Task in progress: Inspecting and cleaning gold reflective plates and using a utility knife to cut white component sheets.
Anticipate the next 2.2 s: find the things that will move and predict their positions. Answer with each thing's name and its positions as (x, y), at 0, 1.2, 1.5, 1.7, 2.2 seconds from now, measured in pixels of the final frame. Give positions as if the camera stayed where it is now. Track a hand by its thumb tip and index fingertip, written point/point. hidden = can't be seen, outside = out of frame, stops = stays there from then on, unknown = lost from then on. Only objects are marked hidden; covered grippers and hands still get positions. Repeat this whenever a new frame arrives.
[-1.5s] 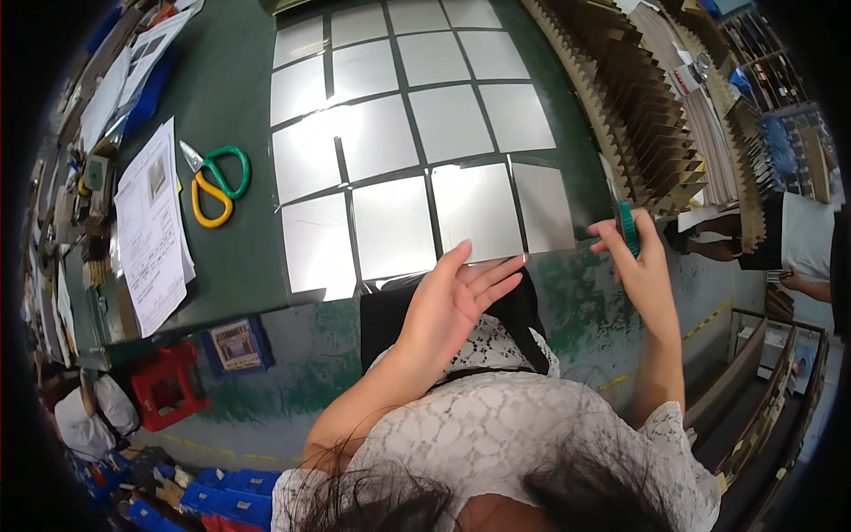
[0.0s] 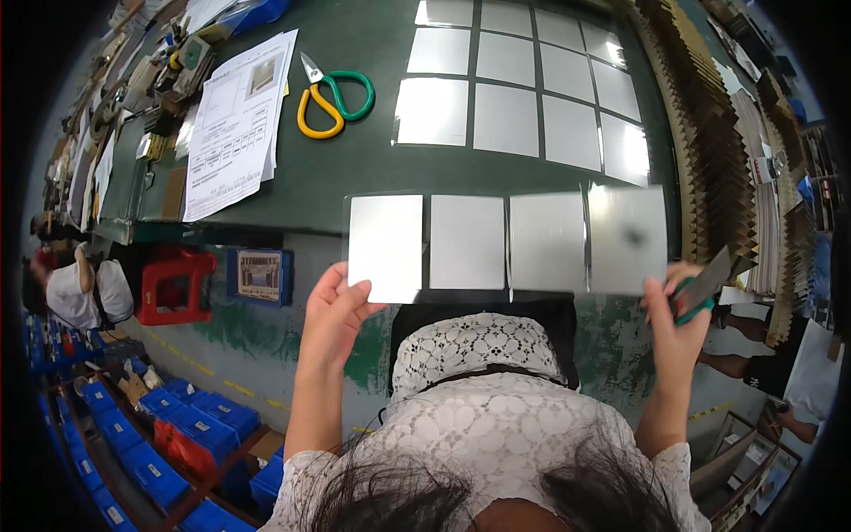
strip of four white sheets: (508, 243) (498, 173) stops
green utility knife: (699, 290) (661, 214) (657, 231) (658, 239) (648, 234)
left hand: (365, 281)/(368, 265) (427, 260)/(439, 260) (436, 255)/(447, 262) (441, 259)/(452, 263) (436, 247)/(451, 254)
right hand: (651, 280)/(670, 282) (659, 225)/(672, 196) (669, 229)/(665, 207) (672, 236)/(659, 211) (654, 238)/(648, 214)

